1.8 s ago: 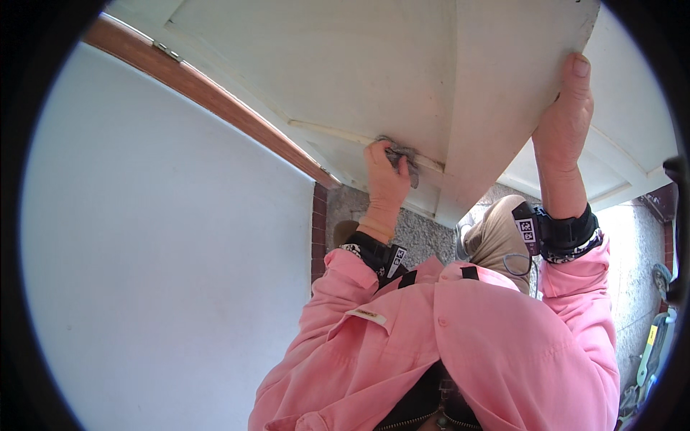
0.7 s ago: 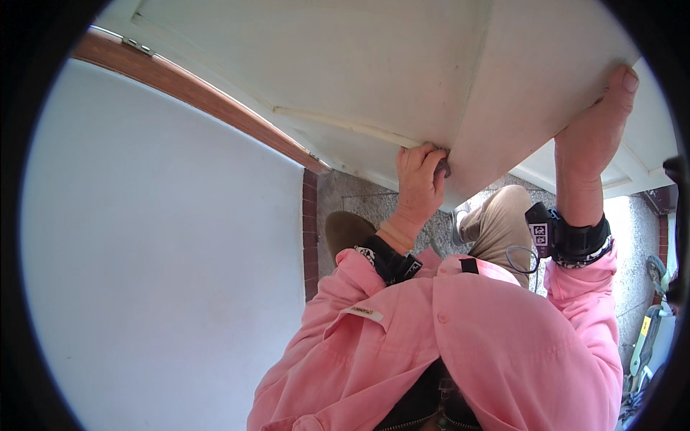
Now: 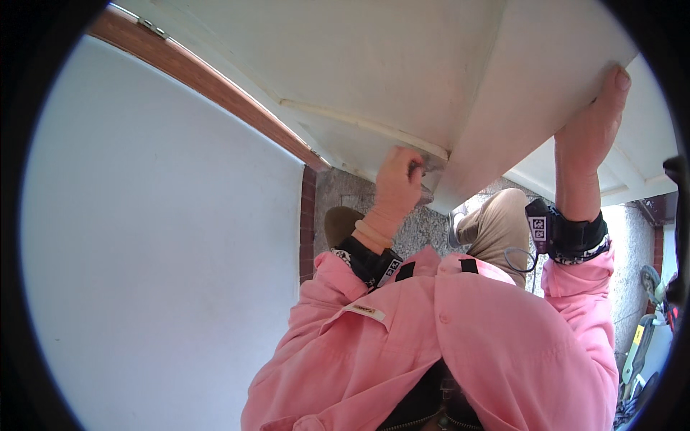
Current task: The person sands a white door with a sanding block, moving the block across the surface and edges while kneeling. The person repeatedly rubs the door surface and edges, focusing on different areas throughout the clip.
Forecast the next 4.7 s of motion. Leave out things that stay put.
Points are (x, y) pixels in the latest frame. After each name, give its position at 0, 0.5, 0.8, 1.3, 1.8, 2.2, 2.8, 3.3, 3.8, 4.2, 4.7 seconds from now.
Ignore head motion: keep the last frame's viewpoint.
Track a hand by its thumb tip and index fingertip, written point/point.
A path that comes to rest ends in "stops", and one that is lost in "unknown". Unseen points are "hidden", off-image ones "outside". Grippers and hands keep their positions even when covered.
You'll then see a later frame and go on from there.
crumpled gray sandpaper: (426, 169) (444, 154) (444, 158) (425, 171) (442, 155) (438, 190) (446, 152) (472, 166) (467, 178) (466, 177) (432, 197)
white paneled door: (388, 65) (387, 66) (388, 66) (389, 66) (388, 69) (387, 67) (389, 69) (391, 70) (391, 73) (379, 71) (374, 74)
left hand: (419, 167)/(418, 161) (442, 157)/(439, 146) (449, 169)/(441, 150) (430, 171)/(422, 158) (444, 163)/(440, 155) (434, 188)/(434, 180) (444, 160)/(442, 153) (461, 178)/(460, 173) (458, 175)/(455, 172) (462, 172)/(458, 166) (427, 185)/(420, 184)
right hand: (623, 80)/(589, 48) (623, 80)/(592, 48) (623, 80)/(591, 53) (621, 81)/(589, 50) (628, 84)/(598, 52) (623, 83)/(589, 50) (627, 85)/(594, 53) (621, 81)/(586, 52) (622, 82)/(593, 55) (620, 77)/(590, 50) (599, 72)/(565, 47)

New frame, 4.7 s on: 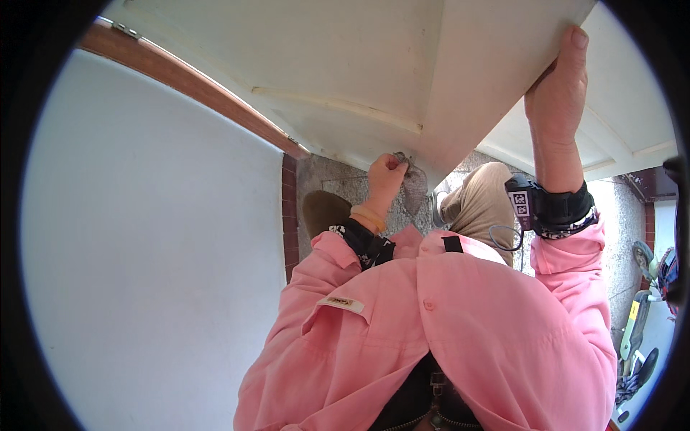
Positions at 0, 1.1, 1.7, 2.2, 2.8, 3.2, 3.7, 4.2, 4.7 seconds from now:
crumpled gray sandpaper: (411, 176) (410, 180) (402, 177) (420, 178) (395, 142) (331, 124) (136, 70) (245, 114) (259, 120)
white paneled door: (345, 56) (376, 18) outside outside stops
left hand: (405, 163)/(399, 163) (411, 174)/(404, 172) (407, 184)/(398, 182) (414, 163)/(414, 167) (380, 134)/(385, 136) (315, 131)/(324, 125) (332, 167)/(337, 166) (336, 166)/(342, 168) (331, 170)/(337, 172)
right hand: (574, 39)/(538, 18) (496, 67)/(490, 58) (500, 67)/(502, 80) (418, 185)/(413, 164) (397, 145)/(387, 133) (333, 112)/(324, 105) (153, 55)/(141, 65) (260, 107)/(245, 109) (274, 113)/(260, 113)

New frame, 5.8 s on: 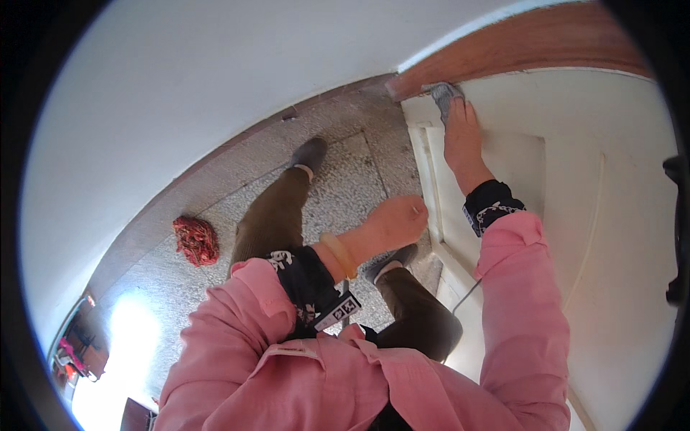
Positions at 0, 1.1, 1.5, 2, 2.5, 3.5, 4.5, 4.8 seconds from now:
crumpled gray sandpaper: (444, 96) (422, 189) (445, 206) (467, 149) (528, 126) (520, 149) (524, 350) (485, 377)
white paneled door: (609, 237) (609, 237) (609, 237) (609, 237) (603, 370) (619, 365) (629, 380) (629, 380)
left hand: (425, 218)/(421, 216) (419, 204)/(414, 194) (436, 201)/(434, 193) (461, 151)/(457, 144) (529, 118)/(529, 115) (534, 168)/(528, 161) (519, 355)/(522, 346) (493, 378)/(488, 376)
right hand: (454, 124)/(453, 102) (421, 194)/(419, 195) (494, 242)/(486, 234) (536, 430)/(537, 411) (564, 419)/(575, 400) (555, 407)/(561, 389) (542, 392)/(544, 379) (478, 378)/(487, 372)

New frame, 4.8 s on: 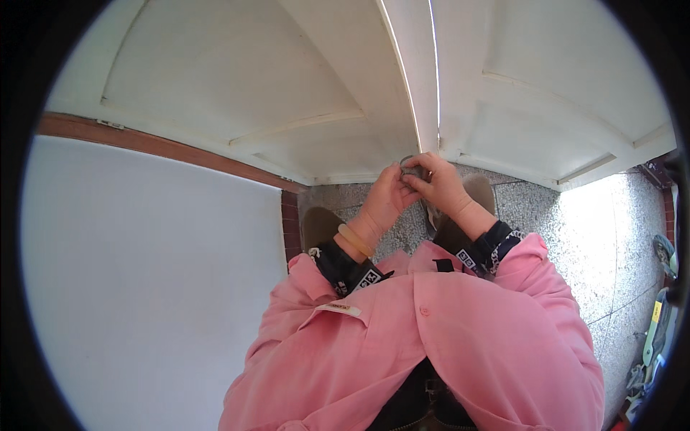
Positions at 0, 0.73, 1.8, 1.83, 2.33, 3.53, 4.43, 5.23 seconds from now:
crumpled gray sandpaper: (411, 169) (432, 135) (412, 124) (412, 126) (418, 152) (384, 138) (384, 135) (414, 158)
white paneled door: (248, 75) (275, 96) (305, 128) stops
left hand: (395, 166)/(413, 164) (360, 140)/(358, 114) (324, 191)/(327, 175) (320, 200)/(324, 185) (330, 214)/(331, 205) (329, 220)/(329, 218) (324, 222)/(324, 219) (322, 226)/(318, 219)
right hand: (411, 177)/(413, 166) (427, 121)/(431, 108) (414, 117)/(423, 118) (414, 120)/(423, 121) (425, 151)/(428, 147) (391, 127)/(393, 125) (381, 123)/(383, 120) (418, 148)/(421, 151)

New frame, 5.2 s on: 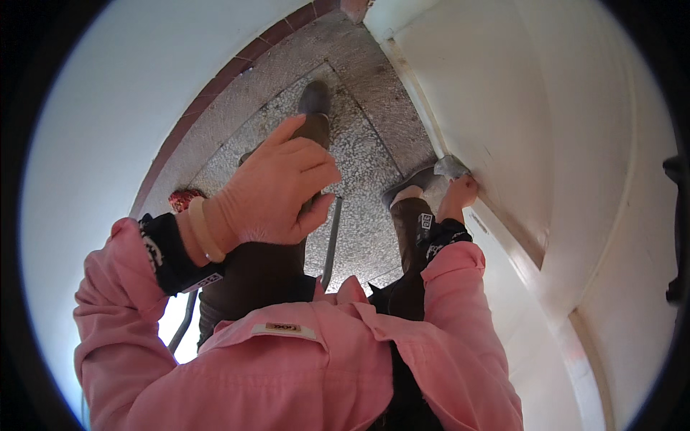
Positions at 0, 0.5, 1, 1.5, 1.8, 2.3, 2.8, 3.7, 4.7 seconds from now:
crumpled gray sandpaper: (452, 168) (445, 160) (414, 88) (401, 62) (430, 113) (402, 64) (390, 51) (411, 85) (402, 65)
left hand: (320, 199)/(328, 185) (282, 188)/(292, 170) (271, 190)/(282, 170) (259, 192)/(273, 167) (264, 186)/(275, 165) (260, 188)/(276, 164) (263, 184)/(276, 161) (260, 190)/(275, 165) (258, 185)/(275, 161)
right hand: (466, 174)/(462, 174) (438, 158)/(445, 163) (408, 89)/(414, 95) (397, 75)/(396, 69) (422, 123)/(423, 116) (400, 77)/(398, 68) (388, 63)/(386, 51) (406, 98)/(404, 83) (402, 87)/(399, 76)

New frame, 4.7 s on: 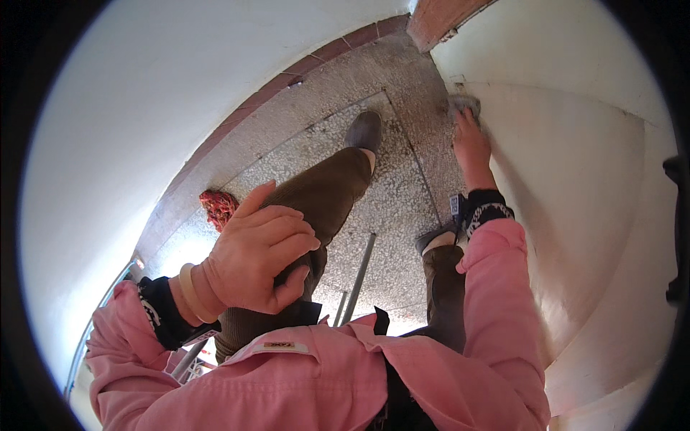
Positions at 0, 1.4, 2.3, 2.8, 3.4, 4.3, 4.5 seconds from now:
crumpled gray sandpaper: (465, 107) (460, 98) (459, 114) (467, 166) (467, 158) (472, 176) (477, 212)
left hand: (291, 269)/(312, 247) (294, 267)/(309, 246) (292, 268)/(308, 246) (283, 262)/(303, 239) (291, 263)/(309, 240) (282, 263)/(303, 235) (283, 264)/(303, 236)
right hand: (459, 133)/(459, 117) (450, 120)/(455, 102) (446, 129)/(457, 116) (468, 173)/(469, 176) (467, 161)/(469, 163) (464, 175)/(472, 174) (473, 208)/(479, 214)

